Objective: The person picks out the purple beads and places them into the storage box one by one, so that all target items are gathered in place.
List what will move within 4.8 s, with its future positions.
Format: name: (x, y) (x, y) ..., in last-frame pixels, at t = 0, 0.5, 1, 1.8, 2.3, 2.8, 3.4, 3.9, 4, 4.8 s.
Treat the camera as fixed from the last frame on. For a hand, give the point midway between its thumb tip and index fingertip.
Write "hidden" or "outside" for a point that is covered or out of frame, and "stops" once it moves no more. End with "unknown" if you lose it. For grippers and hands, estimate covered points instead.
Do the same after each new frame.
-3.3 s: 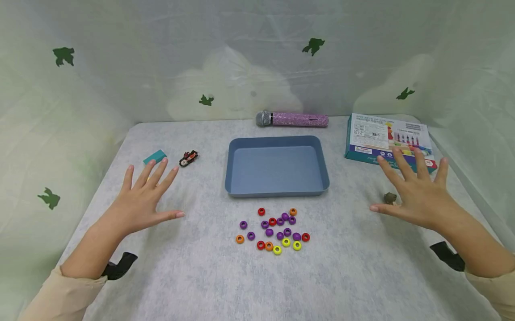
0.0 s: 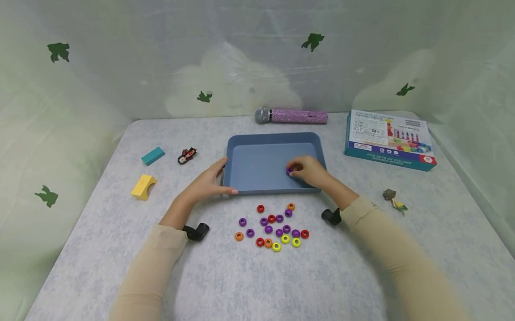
purple bead: (288, 213) (288, 213) (288, 213) (292, 184) (295, 179) stops
purple bead: (279, 218) (279, 218) (279, 218) (279, 218) (279, 218) (279, 218) (280, 218) (280, 207) (282, 196) (291, 164)
right hand: (280, 171) (279, 177) (280, 215) (283, 186) (286, 179) (283, 179) (271, 218) (272, 208) (274, 197) (283, 164)

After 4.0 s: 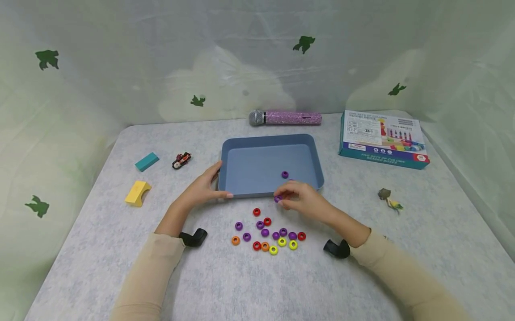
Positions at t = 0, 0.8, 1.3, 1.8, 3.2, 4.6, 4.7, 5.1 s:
purple bead: (277, 199) (286, 166) stops
purple bead: (282, 232) (282, 232) (282, 232) (282, 232) (279, 163) stops
purple bead: (292, 235) (292, 235) (292, 235) (292, 235) (292, 235) (292, 235) (291, 235) (289, 215)
right hand: (270, 199) (278, 166) (275, 170) (272, 223) (270, 163) (282, 234) (282, 236) (280, 215)

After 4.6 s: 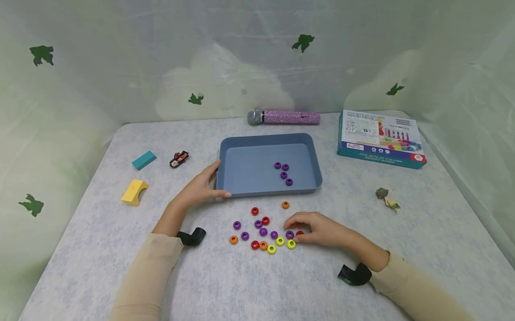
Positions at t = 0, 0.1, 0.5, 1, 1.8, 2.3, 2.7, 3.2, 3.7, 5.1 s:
purple bead: (290, 235) (289, 235) (287, 214) (280, 171) (276, 173) stops
purple bead: (274, 235) (274, 235) (274, 235) (274, 235) (274, 235) (274, 235) (274, 234) (277, 187) (285, 169) (311, 187)
right hand: (281, 233) (280, 235) (279, 214) (270, 168) (266, 171) (264, 222) (263, 235) (268, 189) (275, 168) (254, 238)

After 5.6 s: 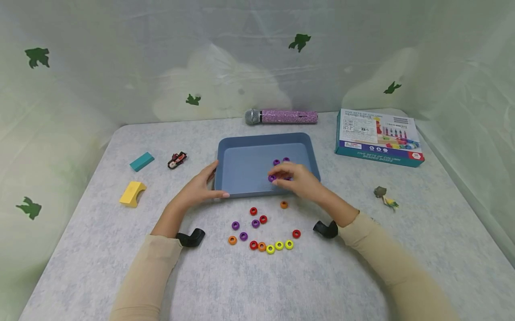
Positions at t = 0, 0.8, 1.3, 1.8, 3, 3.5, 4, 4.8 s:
purple bead: (272, 177) (283, 169) stops
purple bead: (255, 223) (255, 223) (255, 223) (255, 223) (278, 168) stops
purple bead: (243, 236) (243, 236) (243, 236) (243, 236) (243, 236) (243, 236) (243, 236) (242, 222)
right hand: (263, 180) (273, 169) (255, 198) (247, 224) (269, 169) (260, 177) (234, 230) (235, 221)

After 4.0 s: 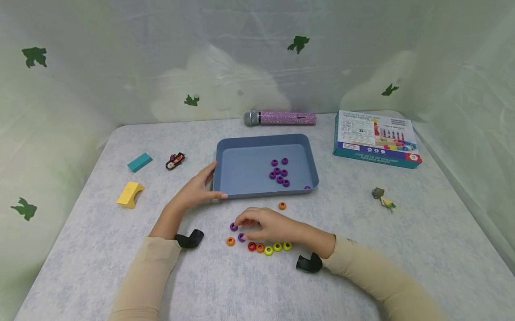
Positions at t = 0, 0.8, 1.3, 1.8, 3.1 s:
purple bead: (241, 237) (241, 223) (278, 165) (281, 169) (281, 169)
right hand: (232, 231) (234, 222) (268, 166) (271, 167) (223, 227)

